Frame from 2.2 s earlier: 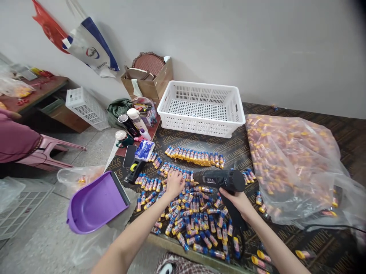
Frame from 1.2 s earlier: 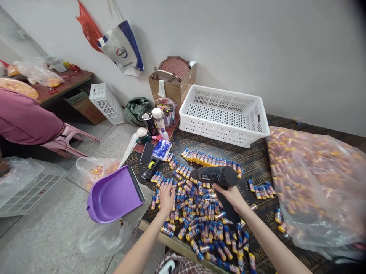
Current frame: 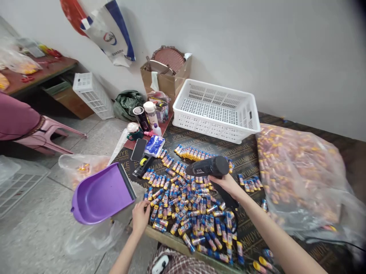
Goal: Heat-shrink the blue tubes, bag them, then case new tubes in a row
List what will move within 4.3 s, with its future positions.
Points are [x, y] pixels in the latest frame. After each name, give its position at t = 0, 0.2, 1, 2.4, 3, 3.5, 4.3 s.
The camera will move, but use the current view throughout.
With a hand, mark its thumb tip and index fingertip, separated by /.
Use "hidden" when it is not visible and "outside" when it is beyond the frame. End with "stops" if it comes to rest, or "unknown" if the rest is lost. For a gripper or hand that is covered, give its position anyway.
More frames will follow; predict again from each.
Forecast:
black heat gun: [213, 169] [250, 185] [286, 173] [286, 168] [287, 171] [265, 161] [236, 150]
row of blue and yellow tubes: [197, 155] [197, 155] [197, 155] [197, 155] [209, 157] [208, 157] [205, 154]
left hand: [149, 204]/[151, 204] [171, 188]/[173, 188] [175, 201]/[173, 200] [199, 167]/[199, 167] [219, 161]/[218, 160] [209, 156]/[204, 148] [181, 163]/[182, 162]
right hand: [208, 177]/[209, 176] [244, 191]/[245, 195] [284, 175]/[279, 179] [280, 173]/[276, 175] [280, 175]/[276, 177] [261, 165]/[257, 166] [234, 155]/[233, 158]

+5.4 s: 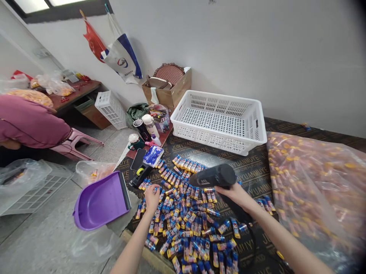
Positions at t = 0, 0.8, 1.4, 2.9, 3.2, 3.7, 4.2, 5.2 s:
black heat gun: [217, 178] [206, 154] [269, 172] [250, 181] [236, 168] [192, 153] [225, 162] [272, 183]
row of blue and yellow tubes: [193, 167] [193, 167] [205, 172] [190, 164] [189, 163] [182, 162] [193, 165] [207, 171]
left hand: [157, 189]/[159, 187] [152, 192]/[154, 191] [203, 166]/[199, 161] [171, 152]/[171, 148] [174, 161]/[176, 155] [154, 159]/[157, 156] [181, 164]/[180, 162] [165, 179]/[164, 180]
right hand: [214, 187]/[216, 187] [202, 161]/[204, 161] [259, 177]/[259, 182] [241, 188]/[242, 198] [227, 174]/[230, 179] [189, 161]/[192, 157] [217, 169]/[221, 174] [266, 189]/[266, 184]

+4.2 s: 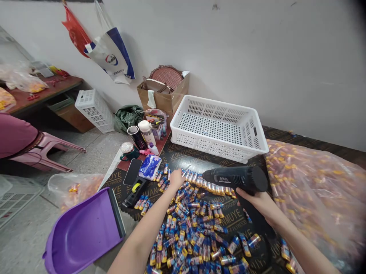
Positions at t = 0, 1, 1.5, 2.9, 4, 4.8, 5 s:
black heat gun: [242, 180] [292, 201] [319, 222] [293, 201] [209, 172] [261, 196] [292, 210]
row of blue and yellow tubes: [203, 182] [219, 187] [217, 186] [214, 186] [208, 184] stops
left hand: [184, 176]/[182, 174] [167, 197]/[166, 198] [235, 194]/[233, 183] [219, 194]/[219, 188] [172, 251]/[175, 246] [180, 257]/[183, 251] [190, 261]/[190, 255]
right hand: [235, 188]/[237, 194] [289, 210]/[283, 202] [313, 226]/[308, 227] [290, 210]/[282, 202] [205, 180]/[204, 175] [259, 206]/[254, 203] [290, 219]/[283, 209]

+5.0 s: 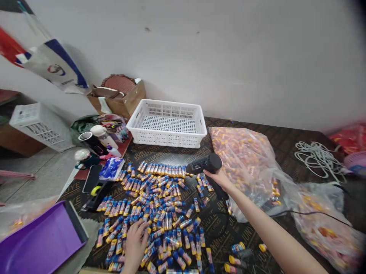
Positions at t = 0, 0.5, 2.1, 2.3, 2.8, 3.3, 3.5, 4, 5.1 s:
black heat gun: [207, 165] [242, 180] [218, 165] [206, 162] [186, 158] [181, 157] [204, 162] [197, 163] [150, 157]
left hand: [146, 230]/[149, 226] [166, 226]/[167, 224] [178, 169]/[176, 165] [179, 181]/[180, 178] [165, 208]/[169, 204] [150, 183]/[153, 181] [164, 166]/[158, 161] [163, 200]/[164, 190] [122, 225]/[127, 220]
right hand: [204, 170]/[204, 167] [237, 184]/[237, 182] [214, 168]/[215, 170] [204, 167]/[204, 169] [183, 164]/[185, 168] [176, 163]/[179, 166] [199, 167]/[202, 164] [194, 167]/[196, 168] [146, 164]/[151, 165]

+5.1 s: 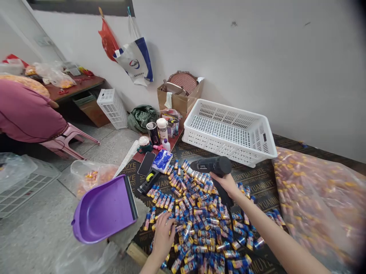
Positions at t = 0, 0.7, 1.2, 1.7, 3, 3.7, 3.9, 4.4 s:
black heat gun: [214, 167] [234, 178] [313, 218] [355, 249] [284, 204] [230, 175] [220, 172] [276, 228]
left hand: [173, 225]/[176, 222] [172, 223]/[175, 220] [213, 207]/[215, 207] [248, 196]/[247, 189] [212, 183]/[206, 175] [155, 217]/[154, 212] [153, 218]/[152, 212] [156, 236]/[156, 229]
right hand: [210, 174]/[212, 174] [230, 184]/[231, 186] [304, 221]/[302, 224] [349, 249]/[331, 247] [281, 211]/[277, 213] [226, 181]/[226, 183] [215, 178]/[216, 180] [271, 238]/[272, 242]

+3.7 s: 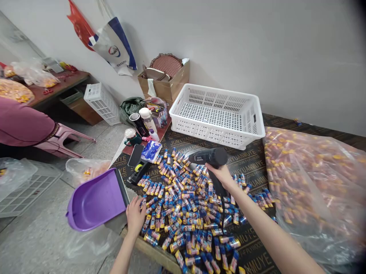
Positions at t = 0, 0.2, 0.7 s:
black heat gun: [211, 159] [201, 157] [249, 204]
left hand: [144, 204]/[144, 199] [142, 205]/[142, 200] [146, 220]/[148, 214]
right hand: [206, 165]/[209, 167] [195, 163]/[198, 165] [244, 213]/[246, 217]

